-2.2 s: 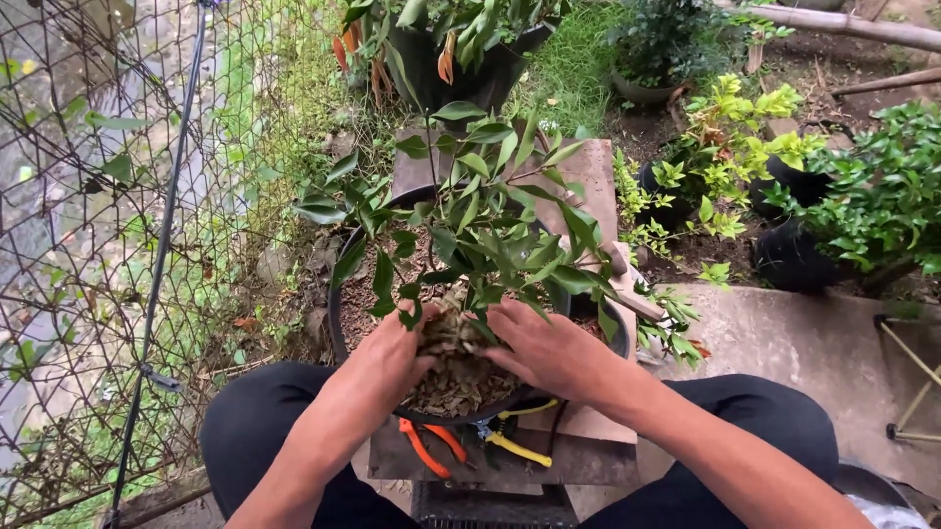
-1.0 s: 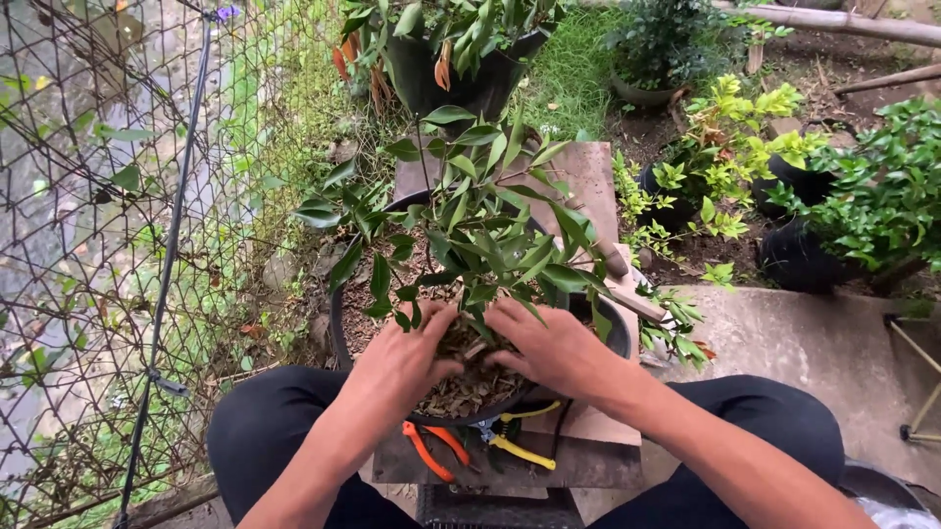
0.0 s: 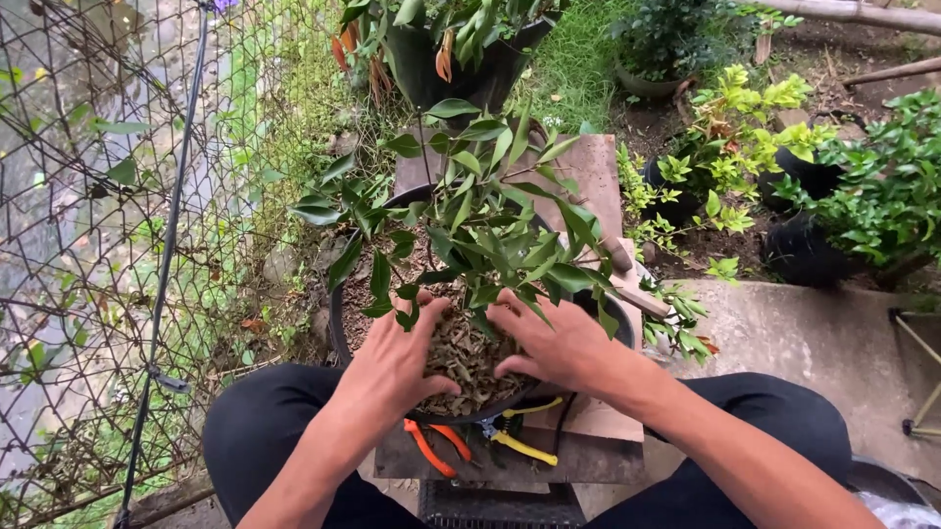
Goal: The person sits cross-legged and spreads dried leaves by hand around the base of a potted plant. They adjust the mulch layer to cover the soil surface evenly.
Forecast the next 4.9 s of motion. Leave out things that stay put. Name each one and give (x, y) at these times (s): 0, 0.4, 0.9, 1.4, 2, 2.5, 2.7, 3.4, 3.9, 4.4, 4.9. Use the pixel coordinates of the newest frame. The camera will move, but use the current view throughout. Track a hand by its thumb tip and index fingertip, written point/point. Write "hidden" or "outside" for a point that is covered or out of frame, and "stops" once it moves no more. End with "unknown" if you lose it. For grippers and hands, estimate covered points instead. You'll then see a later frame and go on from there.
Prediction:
pile of dried leaves: (468, 361) (468, 363) (470, 373) (480, 371) (483, 371) (491, 368) (500, 368) (510, 350) (513, 336) (505, 355) (506, 358)
left hand: (451, 392)/(441, 298) (438, 352)/(450, 306) (451, 341)/(454, 305) (456, 336)/(454, 309) (468, 356)/(463, 319) (501, 358)/(482, 329) (512, 350)/(484, 304) (520, 359)/(500, 304) (515, 365)/(497, 344) (489, 355)/(486, 340) (495, 350)/(487, 341)
right hand: (496, 369)/(492, 308) (502, 343)/(498, 312) (494, 349)/(495, 324) (507, 321)/(496, 306) (509, 333)/(497, 316) (502, 325)/(517, 307) (506, 315)/(520, 312) (580, 300)/(600, 292) (594, 297)/(615, 302) (535, 316)/(529, 307) (541, 306)/(552, 300)

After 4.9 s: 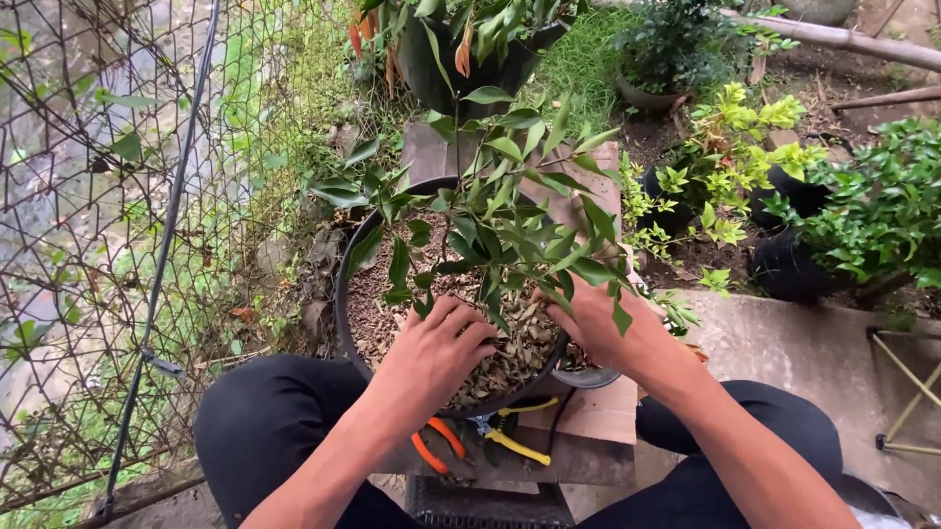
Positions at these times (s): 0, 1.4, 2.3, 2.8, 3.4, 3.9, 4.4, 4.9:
pile of dried leaves: (506, 353) (505, 353) (487, 352) (479, 352) (462, 361) (458, 361) (470, 354) (472, 357)
left hand: (497, 343)/(488, 335) (495, 346)/(488, 334) (461, 327)/(463, 314) (456, 365)/(444, 294) (435, 340)/(431, 297) (415, 383)/(392, 324) (438, 341)/(444, 309) (436, 343)/(423, 298)
right hand: (544, 303)/(553, 298) (533, 286)/(552, 289) (590, 301)/(592, 284) (500, 298)/(528, 292) (542, 317)/(514, 315) (512, 384)/(507, 315) (514, 330)/(503, 301) (529, 329)/(515, 315)

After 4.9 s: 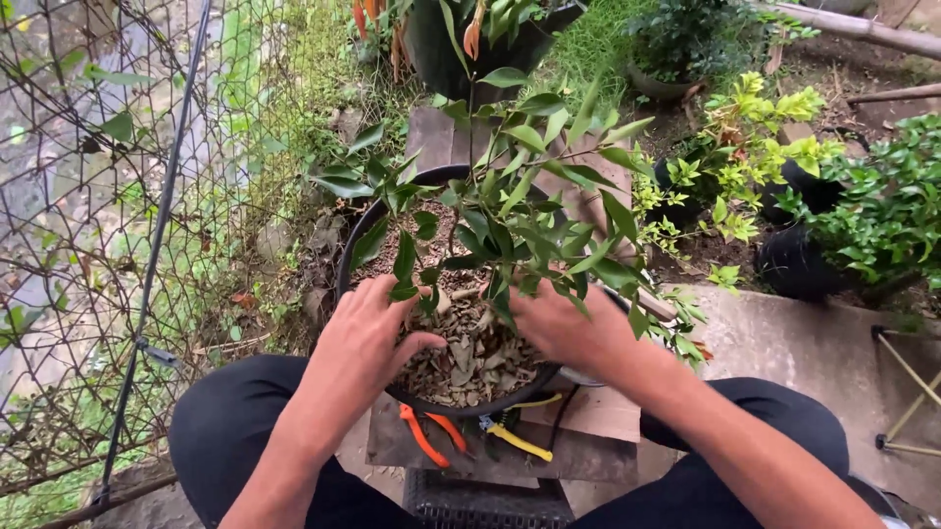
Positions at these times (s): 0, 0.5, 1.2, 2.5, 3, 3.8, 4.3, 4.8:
pile of dried leaves: (476, 353) (471, 357) (478, 353) (490, 353) (498, 352) (507, 368) (492, 357) (477, 356)
left hand: (441, 338)/(428, 291) (442, 340)/(458, 305) (424, 368)/(448, 325) (452, 382)/(463, 335) (476, 345)/(470, 300) (498, 365)/(497, 338) (488, 376)/(473, 299) (462, 324)/(463, 301)
right hand: (535, 325)/(521, 311) (493, 355)/(497, 309) (518, 314)/(546, 294) (526, 320)/(513, 308) (552, 308)/(547, 276) (512, 345)/(513, 321) (511, 342)/(519, 325) (499, 349)/(507, 348)

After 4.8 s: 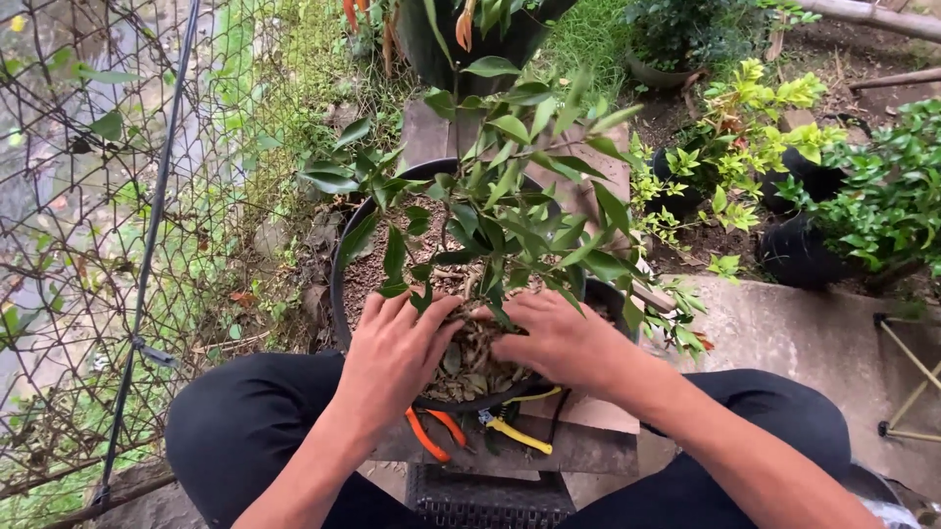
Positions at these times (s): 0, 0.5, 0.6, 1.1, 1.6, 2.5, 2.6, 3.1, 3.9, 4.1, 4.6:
pile of dried leaves: (470, 353) (490, 353) (490, 351) (514, 334) (520, 330) (492, 361) (492, 360) (492, 347) (500, 338) stops
left hand: (455, 321)/(456, 298) (462, 335)/(462, 302) (450, 323)/(457, 301) (514, 358)/(504, 305) (508, 355)/(512, 319) (478, 331)/(463, 309) (477, 335)/(459, 301) (481, 353)/(450, 290) (494, 366)/(471, 293) (499, 368)/(476, 292) (502, 376)/(488, 312)
right hand: (493, 345)/(501, 345) (528, 302)/(541, 315) (527, 305)/(536, 312) (618, 286)/(605, 250) (602, 283)/(582, 257) (509, 307)/(518, 314) (506, 312)/(515, 318) (537, 299)/(512, 276) (558, 271)/(549, 270) (553, 264)/(523, 220) (548, 284)/(549, 285)

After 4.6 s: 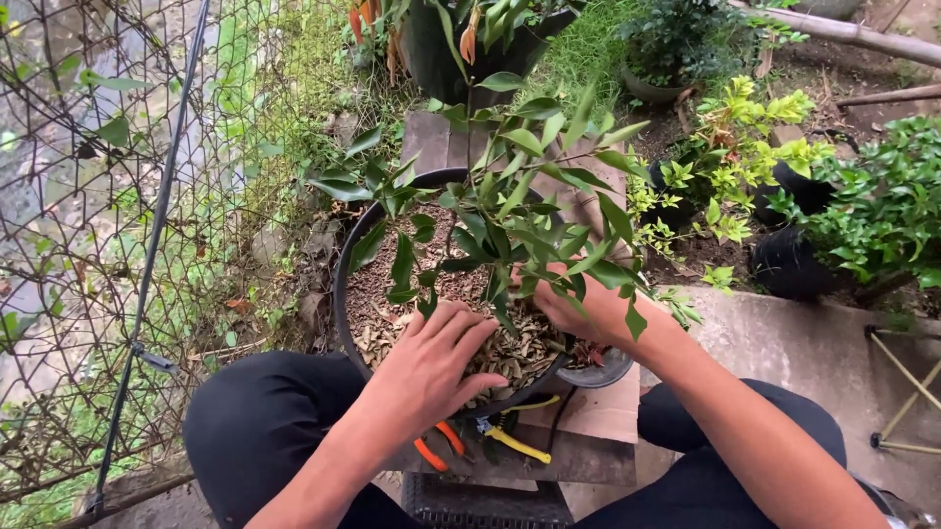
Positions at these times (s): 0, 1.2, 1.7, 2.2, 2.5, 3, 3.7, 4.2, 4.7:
pile of dried leaves: (507, 347) (498, 355) (475, 370) (471, 358) (470, 356) (474, 356) (450, 360) (449, 362) (467, 355)
left hand: (505, 383)/(491, 318) (482, 360)/(477, 315) (459, 379)/(451, 317) (450, 337)/(460, 310) (432, 400)/(404, 323) (447, 367)/(419, 311) (368, 315)/(394, 254) (401, 302)/(431, 277) (423, 264)/(452, 259)
right hand: (550, 292)/(551, 293) (547, 301)/(518, 289) (519, 351)/(469, 333) (497, 338)/(497, 300) (523, 376)/(517, 291) (522, 319)/(549, 301) (470, 382)/(465, 318) (475, 404)/(470, 335) (519, 314)/(518, 277)

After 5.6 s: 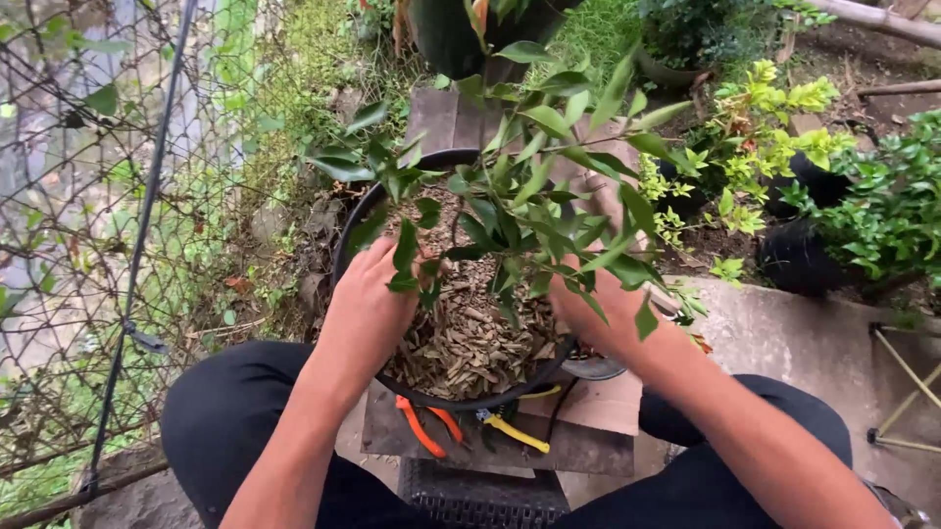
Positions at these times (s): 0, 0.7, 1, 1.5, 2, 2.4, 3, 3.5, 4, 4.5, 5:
pile of dried leaves: (470, 341) (491, 347) (492, 347) (474, 343) (468, 334) (468, 348) (467, 341) (475, 341) (469, 338) stops
left hand: (422, 273)/(435, 267) (467, 333)/(461, 310) (489, 378)/(470, 301) (440, 331)/(456, 286) (438, 324)/(428, 292) (439, 369)/(452, 300) (457, 380)/(420, 297) (445, 345)/(452, 290) (442, 372)/(414, 288) (441, 370)/(404, 298) (432, 389)/(422, 306)
right hand: (553, 277)/(546, 261) (547, 236)/(539, 197) (537, 319)/(527, 289) (512, 334)/(500, 286) (510, 325)/(511, 275) (512, 355)/(474, 299) (493, 380)/(495, 280) (508, 337)/(512, 310) (515, 361)/(519, 287) (501, 335)/(524, 261) (500, 353)/(525, 297)

